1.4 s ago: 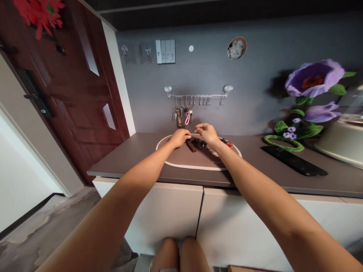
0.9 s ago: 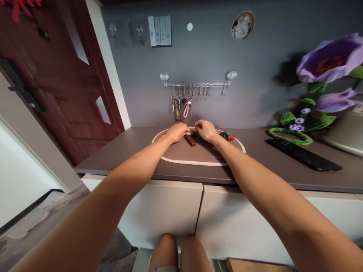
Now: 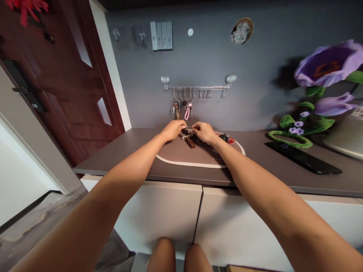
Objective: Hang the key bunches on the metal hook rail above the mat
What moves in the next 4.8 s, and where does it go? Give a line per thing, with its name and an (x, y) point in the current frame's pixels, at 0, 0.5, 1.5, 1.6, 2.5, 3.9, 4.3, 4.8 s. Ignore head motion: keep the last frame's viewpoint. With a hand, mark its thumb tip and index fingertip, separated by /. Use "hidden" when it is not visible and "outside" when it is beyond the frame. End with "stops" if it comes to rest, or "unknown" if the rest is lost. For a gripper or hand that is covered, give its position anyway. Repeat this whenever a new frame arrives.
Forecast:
small key bunch with black-headed key: (185, 133) (190, 129) (190, 128) (190, 127) (195, 100) (194, 105) stops
left hand: (185, 126)/(186, 130) (189, 123)/(189, 124) (190, 123)/(191, 123) (189, 122)/(191, 121) (188, 125)/(190, 129) (188, 130)/(190, 130) (188, 134)/(190, 132) (186, 137)/(186, 139)
right hand: (194, 130)/(191, 128) (192, 123)/(190, 123) (192, 122)/(194, 124) (193, 121)/(195, 123) (198, 95)/(198, 96) (198, 110)/(198, 107) (198, 126)/(197, 125) (196, 130)/(193, 129)

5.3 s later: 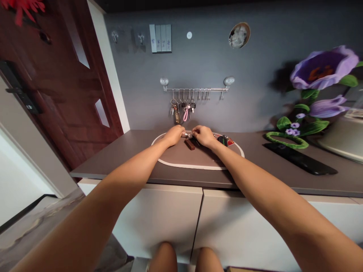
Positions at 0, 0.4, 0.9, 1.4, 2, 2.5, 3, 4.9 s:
silver keys on a ring: (185, 135) (186, 133) (187, 127) (188, 128) (190, 128) (194, 125) (199, 122) hidden
left hand: (184, 132)/(184, 136) (183, 124)/(182, 130) (180, 117)/(183, 122) (181, 118)/(184, 122) (183, 121)/(184, 126) (190, 130)/(190, 135) stops
right hand: (194, 133)/(191, 132) (193, 132)/(190, 132) (192, 127)/(189, 126) (189, 129)/(190, 129) (195, 123)/(194, 125) (196, 119)/(197, 123) (203, 116)/(203, 118) unknown

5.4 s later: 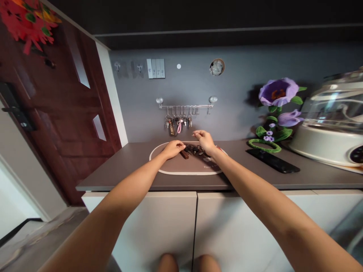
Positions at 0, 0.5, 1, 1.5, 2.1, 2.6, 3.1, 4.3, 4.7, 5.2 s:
key bunch with brown leather fob: (185, 153) (185, 153) (178, 150) (180, 143) (179, 139) (180, 139) (179, 139) (186, 144) stops
left hand: (185, 146)/(185, 147) (188, 151)/(184, 156) (181, 148)/(181, 146) (178, 137)/(180, 135) (176, 133)/(179, 131) (178, 133)/(181, 132) (174, 134)/(176, 131) (186, 138)/(187, 138) stops
right hand: (196, 133)/(193, 133) (194, 141)/(189, 139) (193, 142)/(188, 141) (191, 141)/(187, 138) (186, 143)/(184, 142) (186, 142)/(186, 143) (191, 138)/(189, 138) (190, 137)/(186, 136) (189, 136)/(187, 133) (188, 136)/(189, 139)

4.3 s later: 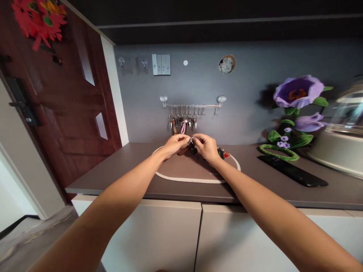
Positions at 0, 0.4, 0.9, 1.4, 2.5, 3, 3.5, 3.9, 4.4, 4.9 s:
key bunch with brown leather fob: (190, 146) (190, 145) (191, 144) hidden (199, 127) stops
left hand: (190, 139)/(191, 140) (191, 140)/(190, 140) (190, 139)/(190, 139) (188, 142)/(190, 145) (187, 142)/(186, 148) (187, 144)/(188, 148) (188, 151)/(190, 149) (194, 152)/(195, 150) (204, 154)/(201, 154) (198, 152)/(198, 154)

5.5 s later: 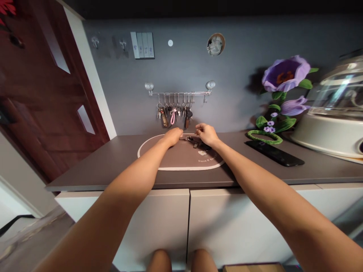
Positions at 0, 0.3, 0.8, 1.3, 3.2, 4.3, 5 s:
key bunch with long silver key: (189, 140) (189, 135) (189, 128) (192, 127) (199, 110) (194, 111) (193, 112)
left hand: (179, 137)/(181, 139) (177, 130)/(181, 131) (183, 121)/(184, 124) (186, 121)/(187, 125) (187, 139)/(188, 142) (186, 138)/(188, 142) (189, 139)/(189, 142)
right hand: (198, 131)/(194, 127) (195, 131)/(192, 129) (193, 127)/(190, 124) (192, 126)/(191, 126) (201, 99)/(200, 103) (196, 103)/(195, 106) (199, 114)/(198, 112)

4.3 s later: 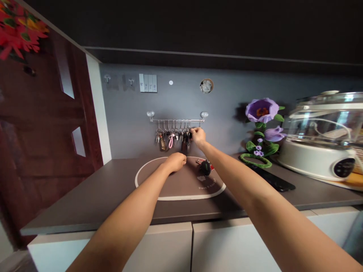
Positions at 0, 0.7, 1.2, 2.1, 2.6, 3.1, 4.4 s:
key bunch with black fob and red tag: (205, 167) (205, 167) (205, 167) (207, 169) (203, 168) (198, 168) (194, 167)
left hand: (184, 163)/(185, 166) (187, 164)/(186, 167) (196, 166)/(196, 167) (195, 165)/(194, 167) (187, 152)/(189, 155) (181, 145)/(183, 146) (176, 141)/(179, 138)
right hand: (192, 129)/(191, 131) (194, 139)/(193, 137) (205, 153)/(203, 153) (203, 156)/(201, 156) (200, 156)/(198, 155) (196, 160)/(195, 158) (196, 155)/(195, 157)

